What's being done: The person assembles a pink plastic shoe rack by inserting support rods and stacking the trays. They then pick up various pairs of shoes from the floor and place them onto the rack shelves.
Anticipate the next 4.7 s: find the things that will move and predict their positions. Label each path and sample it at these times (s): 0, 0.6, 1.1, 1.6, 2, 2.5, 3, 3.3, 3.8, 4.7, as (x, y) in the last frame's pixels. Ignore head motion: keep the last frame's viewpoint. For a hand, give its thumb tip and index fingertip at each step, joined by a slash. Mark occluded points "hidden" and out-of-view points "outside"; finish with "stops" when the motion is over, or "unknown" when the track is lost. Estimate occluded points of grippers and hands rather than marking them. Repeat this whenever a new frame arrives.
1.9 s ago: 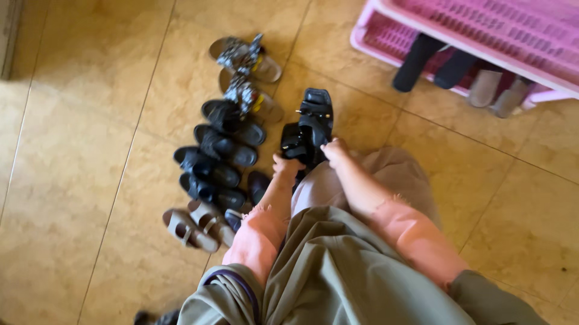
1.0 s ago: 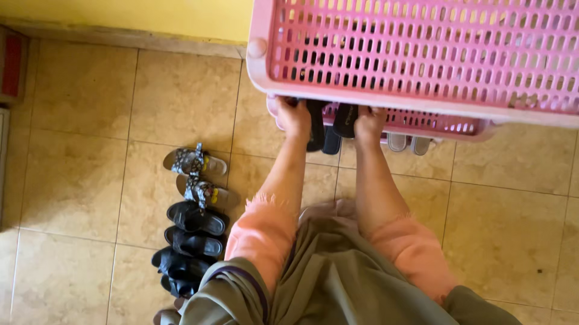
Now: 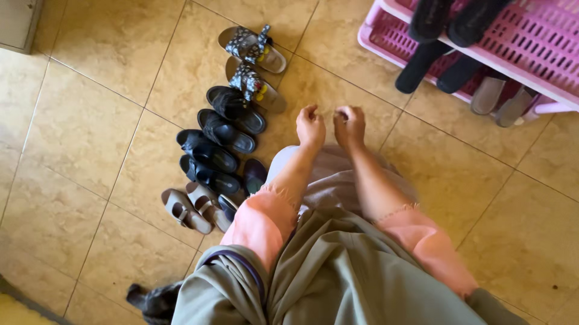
black square-toe slide sandal: (431, 18) (431, 18) (431, 18) (431, 18) (431, 18) (431, 18) (431, 18) (439, 17) outside outside
floral strap sandal: (252, 49) (252, 49) (268, 48) (317, 73) (445, 110) (547, 71) outside stops
floral strap sandal: (254, 85) (254, 85) (253, 83) (295, 101) (399, 101) (508, 56) (543, 39) stops
left hand: (318, 116)/(314, 108) (289, 106)/(280, 117) (283, 107)/(272, 118) (307, 130)/(299, 130) (377, 132)/(373, 109) (482, 66)/(476, 41) (502, 53)/(501, 25) (439, 45)/(416, 21) (413, 45)/(398, 17) (267, 150)/(252, 159)
right hand: (336, 114)/(338, 112) (291, 84)/(293, 74) (296, 83)/(296, 80) (332, 110)/(331, 99) (416, 135)/(429, 120) (537, 84)/(548, 74) (541, 73)/(565, 70) (454, 41)/(483, 27) (442, 38)/(461, 27) (272, 122)/(282, 110)

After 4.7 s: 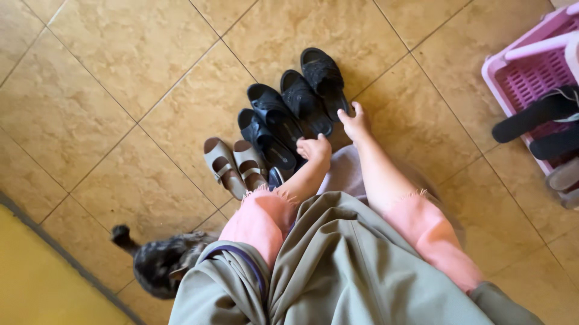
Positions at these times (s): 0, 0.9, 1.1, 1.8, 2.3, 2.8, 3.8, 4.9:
black textured wedge sandal: (325, 81) (326, 80) (347, 78) (519, 142) outside outside hidden hidden
black textured wedge sandal: (305, 102) (305, 104) (319, 90) (459, 117) outside hidden hidden hidden
dark navy open-toe mule: (275, 115) (275, 115) (275, 115) (275, 115) (275, 115) (275, 115) (275, 115) (292, 107)
dark navy open-toe mule: (266, 140) (266, 140) (266, 140) (266, 140) (266, 140) (266, 140) (266, 140) (269, 125)
left hand: (322, 136)/(301, 138) (325, 117)/(296, 119) (330, 116)/(307, 103) (420, 159)/(425, 119) outside outside (335, 151)/(333, 135) (280, 139)/(265, 135)
right hand: (339, 110)/(353, 101) (339, 113)/(352, 95) (342, 120)/(351, 101) (445, 171)/(478, 157) outside outside (342, 134)/(341, 130) (307, 128)/(319, 111)

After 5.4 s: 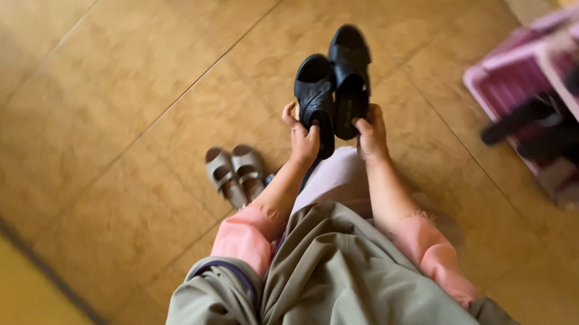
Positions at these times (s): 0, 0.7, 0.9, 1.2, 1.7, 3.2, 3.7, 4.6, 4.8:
dark navy open-toe mule: (350, 81) outside outside outside outside stops
dark navy open-toe mule: (316, 102) outside outside outside outside stops
beige buckle sandal: (224, 177) (224, 177) (224, 177) (224, 177) (224, 177) (224, 177) (233, 169) (320, 74) (386, 63)
beige buckle sandal: (249, 171) (249, 171) (249, 171) (249, 171) (249, 171) (249, 171) (256, 165) (362, 83) (437, 84)
left hand: (314, 122)/(294, 103) outside outside outside outside (263, 179)/(244, 170) (265, 190)/(240, 191) (330, 126)/(304, 98) (384, 129)/(357, 92)
right hand: (357, 122)/(361, 109) outside outside outside outside (270, 171)/(271, 161) (276, 197)/(269, 173) (358, 123)/(365, 107) (418, 132)/(435, 113)

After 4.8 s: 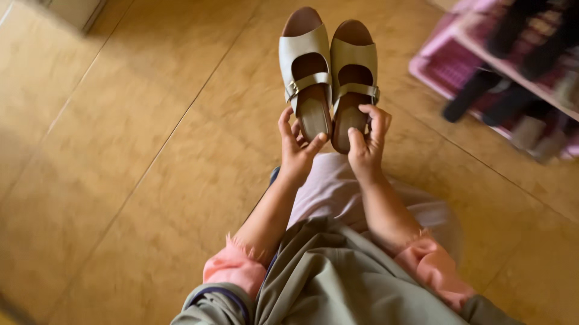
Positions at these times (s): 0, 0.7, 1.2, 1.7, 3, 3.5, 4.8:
beige buckle sandal: (306, 77) outside outside outside hidden hidden hidden
beige buckle sandal: (354, 84) outside outside hidden hidden hidden hidden
navy slip-on flat shoe: (248, 238) (248, 238) (248, 238) (248, 238) (248, 238) (248, 238) (336, 93)
navy slip-on flat shoe: (279, 177) (279, 177) hidden hidden hidden (278, 199) (367, 90)
left hand: (323, 134)/(293, 107) outside outside outside (277, 173)/(271, 161) (269, 191)/(257, 188) (312, 136)/(313, 115)
right hand: (354, 129)/(361, 110) outside outside unknown

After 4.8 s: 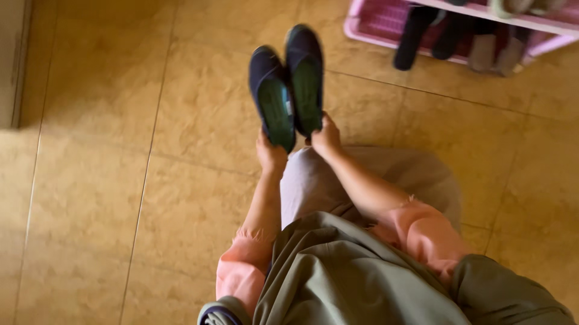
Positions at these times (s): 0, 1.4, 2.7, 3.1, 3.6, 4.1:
navy slip-on flat shoe: (272, 99) (386, 32) (383, 26) (372, 30) (396, 15) (396, 15)
navy slip-on flat shoe: (305, 81) (411, 34) (412, 34) (413, 24) stops
left hand: (275, 142)/(268, 122) (361, 81)/(344, 55) (366, 57)/(342, 49) (362, 40)/(352, 43) (400, 71)/(402, 73) (511, 96)/(503, 49)
right hand: (317, 131)/(314, 112) (389, 71)/(386, 63) (392, 69)/(399, 64) (410, 61)/(417, 62) (414, 75)/(406, 72) (500, 114)/(495, 76)

